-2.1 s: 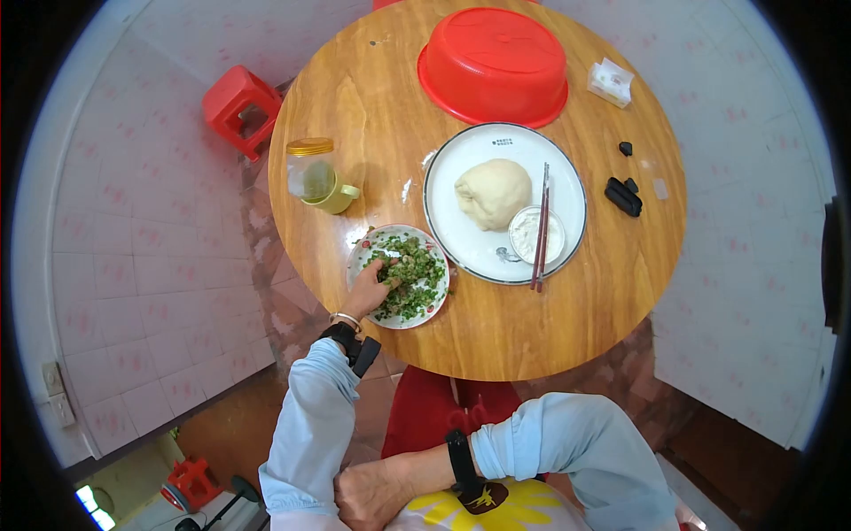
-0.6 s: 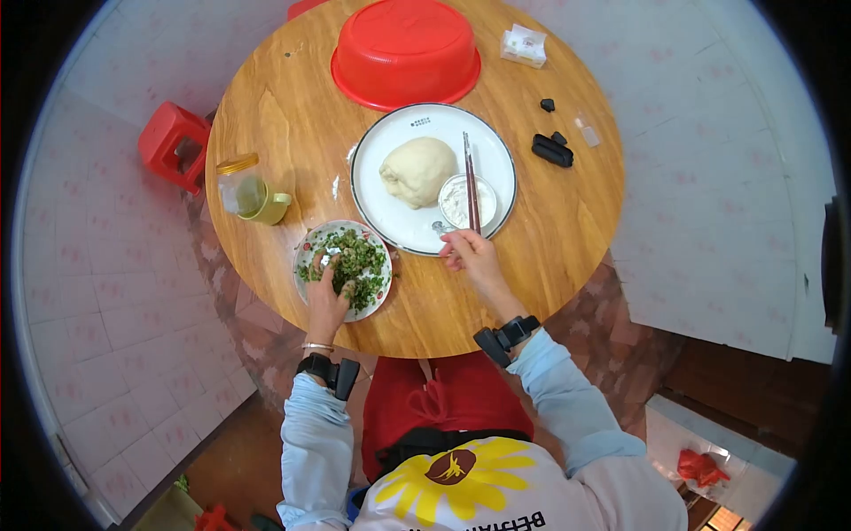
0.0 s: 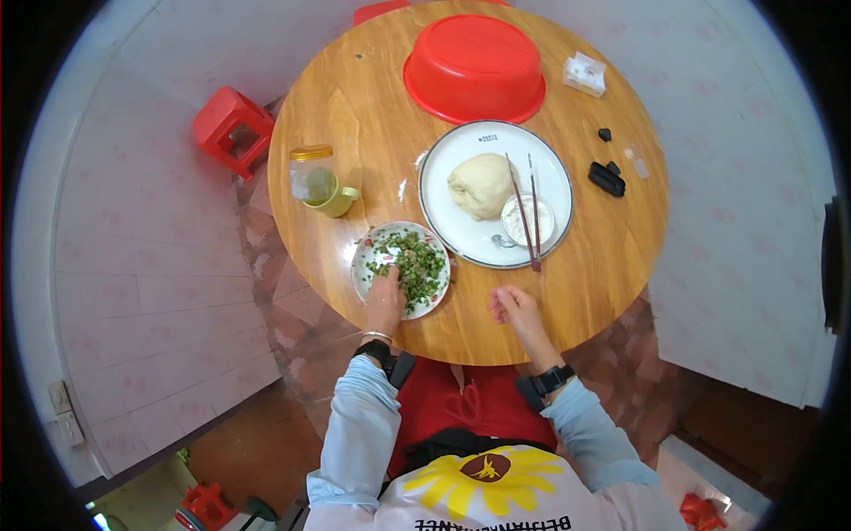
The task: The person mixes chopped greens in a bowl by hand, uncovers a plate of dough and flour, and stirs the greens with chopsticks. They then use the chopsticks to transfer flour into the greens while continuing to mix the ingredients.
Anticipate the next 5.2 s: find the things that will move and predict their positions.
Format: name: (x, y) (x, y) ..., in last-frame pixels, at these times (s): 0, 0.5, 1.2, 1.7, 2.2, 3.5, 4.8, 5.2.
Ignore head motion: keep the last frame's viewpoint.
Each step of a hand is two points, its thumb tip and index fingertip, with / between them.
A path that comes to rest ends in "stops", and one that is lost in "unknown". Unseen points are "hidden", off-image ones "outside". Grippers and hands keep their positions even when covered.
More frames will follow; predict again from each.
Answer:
left hand: (398, 293)/(395, 272) (401, 264)/(387, 245) (370, 269)/(378, 260) (380, 264)/(387, 257) (380, 257)/(380, 250) (405, 291)/(403, 267) (409, 267)/(394, 231) (415, 296)/(411, 264)
right hand: (501, 290)/(491, 296) (455, 329)/(451, 324) (388, 363)/(357, 345) (381, 361)/(355, 344) (399, 345)/(374, 331) (509, 322)/(507, 314) (506, 321)/(503, 317) (468, 257)/(461, 254)

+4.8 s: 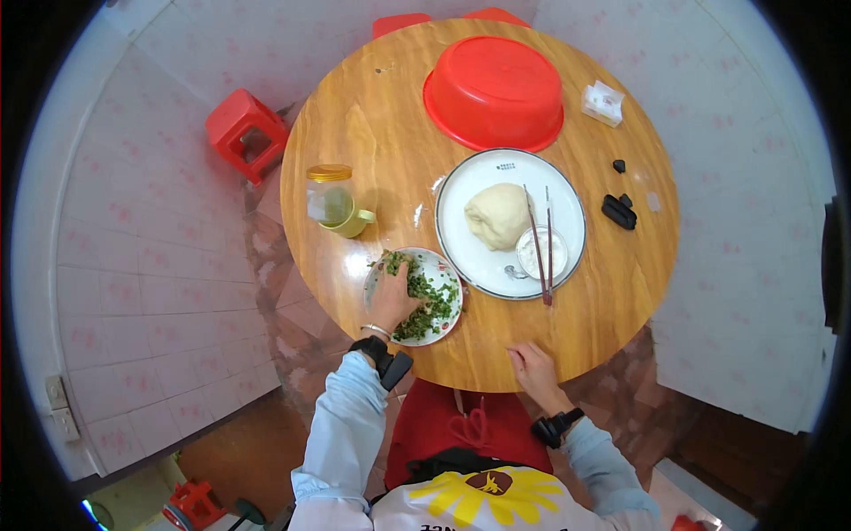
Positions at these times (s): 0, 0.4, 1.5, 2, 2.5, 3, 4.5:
pair of dark red chopsticks: (543, 246) (543, 246) (543, 246) (543, 246) (543, 246) (542, 249) (474, 311)
left hand: (422, 294)/(409, 258) (426, 323)/(424, 292) (404, 303)/(408, 291) (404, 306)/(405, 285) (420, 294)/(415, 272) (420, 324)/(426, 307) (366, 303)/(381, 294)
right hand: (515, 352)/(513, 348) (483, 289)/(475, 286) (493, 329)/(487, 327) (499, 334)/(492, 331) (561, 318)/(564, 309) (546, 298)/(537, 284) (490, 308)/(480, 308)

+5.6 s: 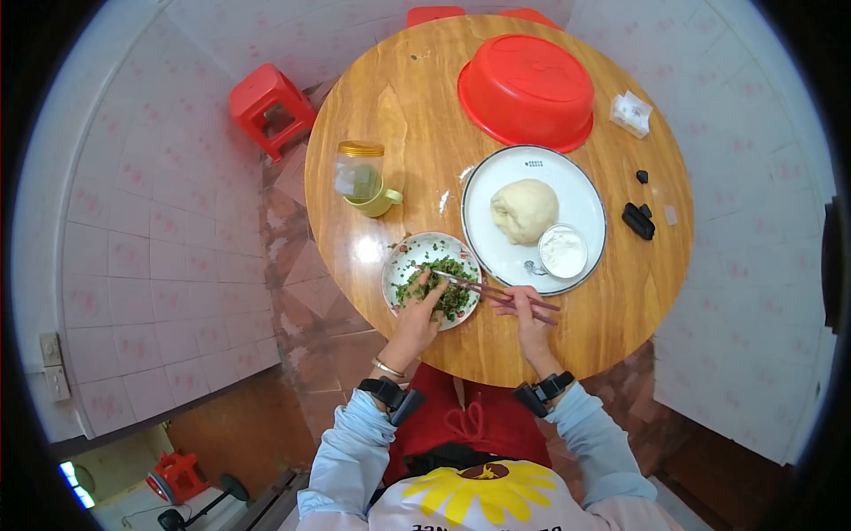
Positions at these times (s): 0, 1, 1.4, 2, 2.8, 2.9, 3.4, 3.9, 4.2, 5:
pair of dark red chopsticks: (496, 295) (521, 285) (486, 302) (491, 323) (472, 331) (472, 333) (505, 321) (465, 334) (486, 321) (502, 301)
left hand: (438, 314)/(445, 282) (412, 300)/(404, 282) (424, 262)/(428, 265) (434, 306)/(439, 294) (428, 302)/(429, 285) (433, 313)/(439, 293) (413, 285)/(413, 269) (429, 308)/(430, 298) (427, 307)/(429, 295) (413, 294)/(410, 282)
right hand: (521, 291)/(507, 293) (535, 281)/(524, 280) (493, 301)/(485, 296) (500, 327)/(496, 322) (479, 341)/(475, 332) (475, 344)/(471, 335) (507, 322)/(503, 317) (474, 349)/(472, 340) (482, 325)/(480, 320) (513, 281)/(500, 295)

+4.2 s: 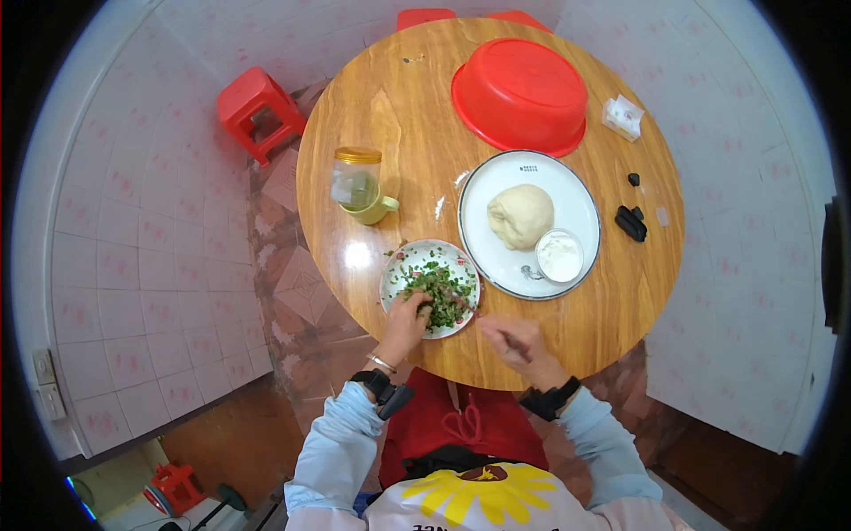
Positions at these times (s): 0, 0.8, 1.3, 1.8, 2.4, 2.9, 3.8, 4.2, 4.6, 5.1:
pair of dark red chopsticks: (489, 328) (502, 307) (472, 314) (468, 325) (472, 303) (497, 330) (491, 324) (469, 324) (481, 327) (510, 333)
left hand: (426, 314)/(428, 303) (411, 301)/(407, 289) (425, 301)/(421, 277) (419, 292)/(418, 274) (406, 276)/(406, 264) (415, 308)/(418, 293) (392, 297)/(397, 288) (380, 298)/(390, 288) (370, 289)/(383, 281) (384, 289)/(392, 284)
right hand: (486, 332)/(484, 327) (513, 287)/(500, 301) (476, 314)/(472, 312) (472, 331)/(468, 327) (473, 305)/(470, 301) (497, 335)/(496, 328) (495, 318)/(488, 321) (476, 325)/(472, 324) (482, 328)/(479, 326) (516, 330)/(510, 329)

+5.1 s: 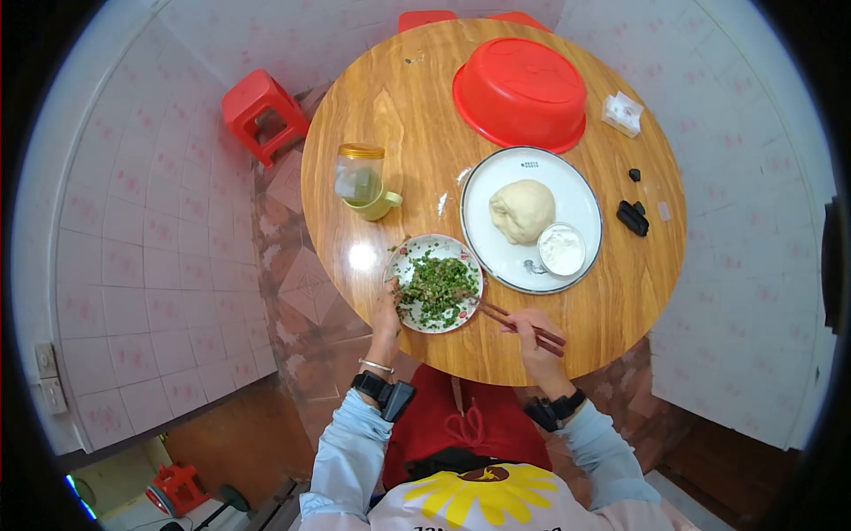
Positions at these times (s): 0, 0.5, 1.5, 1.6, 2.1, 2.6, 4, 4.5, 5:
pair of dark red chopsticks: (513, 324) (465, 327) (471, 323) (467, 327) (502, 315) (483, 313) (506, 298) (491, 327) (498, 328)
left hand: (388, 283)/(396, 279) (402, 283)/(414, 279) (403, 284)/(412, 280) (426, 294)/(421, 286) (416, 278)/(410, 269) (415, 296)/(414, 284) (408, 275)/(408, 260) (432, 312)/(428, 298) (434, 311)/(434, 302)
right hand: (519, 321)/(513, 320) (465, 336)/(463, 329) (473, 336)/(472, 330) (472, 343)/(469, 336) (503, 322)/(501, 317) (482, 313)/(478, 313) (510, 292)/(503, 292) (494, 327)/(493, 328) (501, 326)/(500, 326)

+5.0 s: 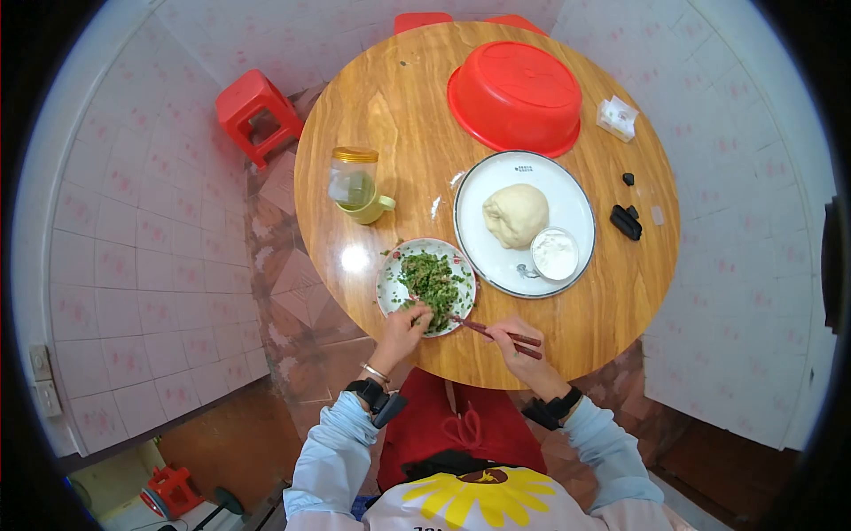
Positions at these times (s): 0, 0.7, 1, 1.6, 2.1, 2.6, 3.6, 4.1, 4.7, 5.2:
pair of dark red chopsticks: (492, 333) (498, 297) (504, 315) (487, 302) (488, 278) (484, 330) (481, 316) (494, 312) (486, 317) (482, 312)
left hand: (427, 316)/(427, 307) (427, 294)/(424, 282) (432, 299)/(430, 290) (427, 313)/(433, 302) (416, 261)/(415, 255) (429, 322)/(432, 313) (422, 287)/(419, 285) (424, 305)/(424, 294) (418, 290)/(418, 284) (422, 308)/(425, 297)
right hand: (495, 331)/(494, 331) (502, 293)/(497, 295) (510, 308)/(503, 309) (490, 298)/(486, 300) (497, 270)/(487, 270) (486, 340)/(485, 334) (483, 318)/(481, 316) (493, 314)/(491, 312) (491, 314)/(484, 311) (482, 319)/(478, 312)

